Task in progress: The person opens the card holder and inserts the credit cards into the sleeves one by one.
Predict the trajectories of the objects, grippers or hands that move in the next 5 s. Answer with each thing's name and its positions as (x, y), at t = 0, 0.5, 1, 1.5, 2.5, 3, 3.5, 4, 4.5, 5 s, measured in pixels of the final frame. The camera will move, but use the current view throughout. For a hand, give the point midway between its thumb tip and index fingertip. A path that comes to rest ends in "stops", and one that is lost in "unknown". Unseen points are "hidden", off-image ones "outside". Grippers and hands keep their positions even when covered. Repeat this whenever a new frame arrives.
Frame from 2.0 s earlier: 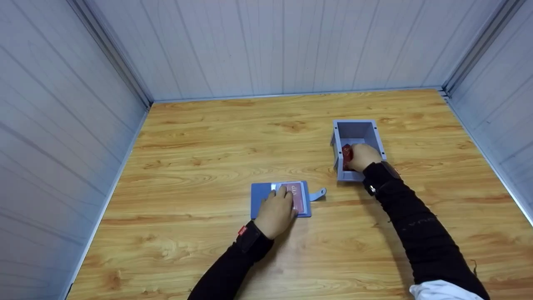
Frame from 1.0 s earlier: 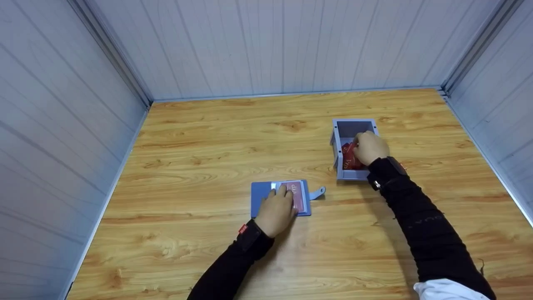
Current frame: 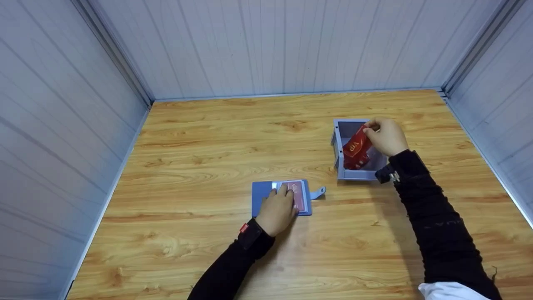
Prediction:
red VIP card: (356, 143) (334, 152) (313, 173) (307, 182) (310, 189) (312, 188) (312, 189) (312, 189) (309, 192) (305, 190)
left hand: (292, 201) (292, 199) (291, 201) (291, 201) (293, 202) (295, 203) (287, 188) (268, 187) (264, 191) (265, 199)
right hand: (362, 127) (335, 136) (311, 157) (304, 165) (304, 171) (308, 170) (306, 170) (306, 172) (302, 173) (300, 173)

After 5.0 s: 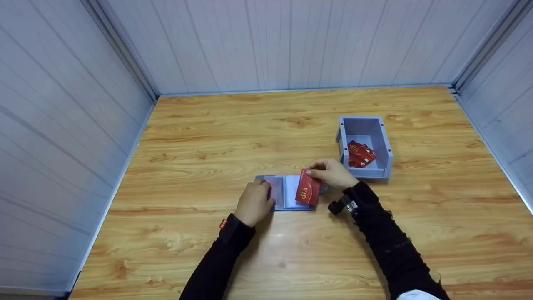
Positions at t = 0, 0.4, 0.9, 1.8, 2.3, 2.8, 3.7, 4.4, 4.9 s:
red VIP card: (308, 187) (300, 182) (295, 181) (291, 183) (294, 182) (290, 186) (286, 189) (280, 190) (279, 190)
right hand: (304, 170) (297, 166) (292, 166) (288, 169) (291, 168) (287, 172) (285, 175) (281, 178) (280, 178)

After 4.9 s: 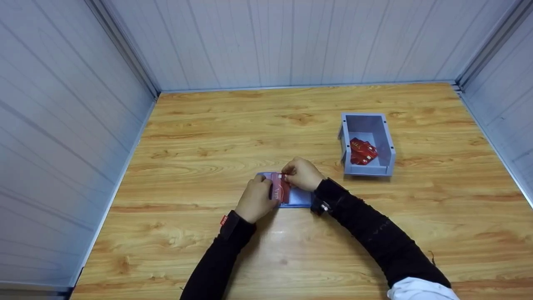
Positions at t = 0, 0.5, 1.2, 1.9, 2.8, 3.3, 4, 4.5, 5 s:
right hand: (282, 175) (289, 174) (284, 181) (281, 182) (297, 188) (298, 188) (334, 145) (356, 138) (354, 145)

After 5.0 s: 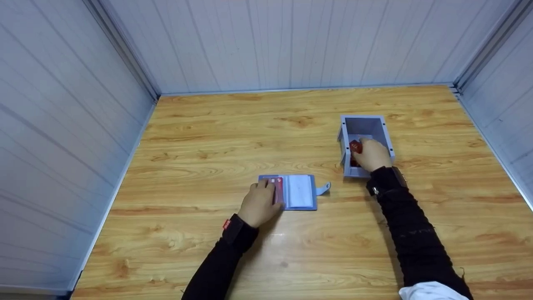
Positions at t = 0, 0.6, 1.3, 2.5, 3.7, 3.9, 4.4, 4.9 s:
red VIP card: (356, 148) (355, 149) (355, 150) (359, 148) (315, 156) (305, 163) (297, 176) (295, 179)
left hand: (276, 193) (276, 193) (276, 194) (275, 193) (276, 193) (275, 193) (275, 193) (277, 176)
right hand: (353, 147) (357, 155) (356, 153) (364, 143) (321, 151) (311, 160) (303, 171) (301, 175)

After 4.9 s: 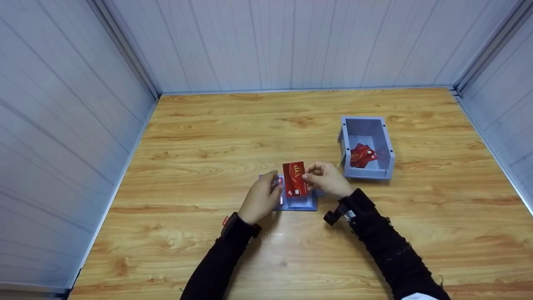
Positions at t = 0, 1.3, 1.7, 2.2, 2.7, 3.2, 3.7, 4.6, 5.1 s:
red VIP card: (295, 179) (280, 179) (277, 187) (282, 190) (282, 191) (287, 191) (292, 191) (298, 191) (299, 192)
left hand: (277, 176) (269, 177) (268, 181) (271, 184) (271, 187) (276, 189) (280, 189) (284, 188) (287, 191)
right hand: (301, 175) (308, 187) stops

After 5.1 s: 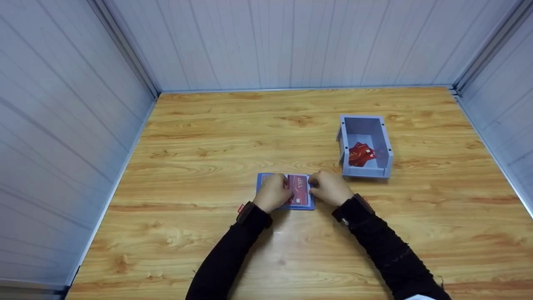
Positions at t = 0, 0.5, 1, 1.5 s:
left hand: (286, 189) (279, 175) (277, 188) (277, 189)

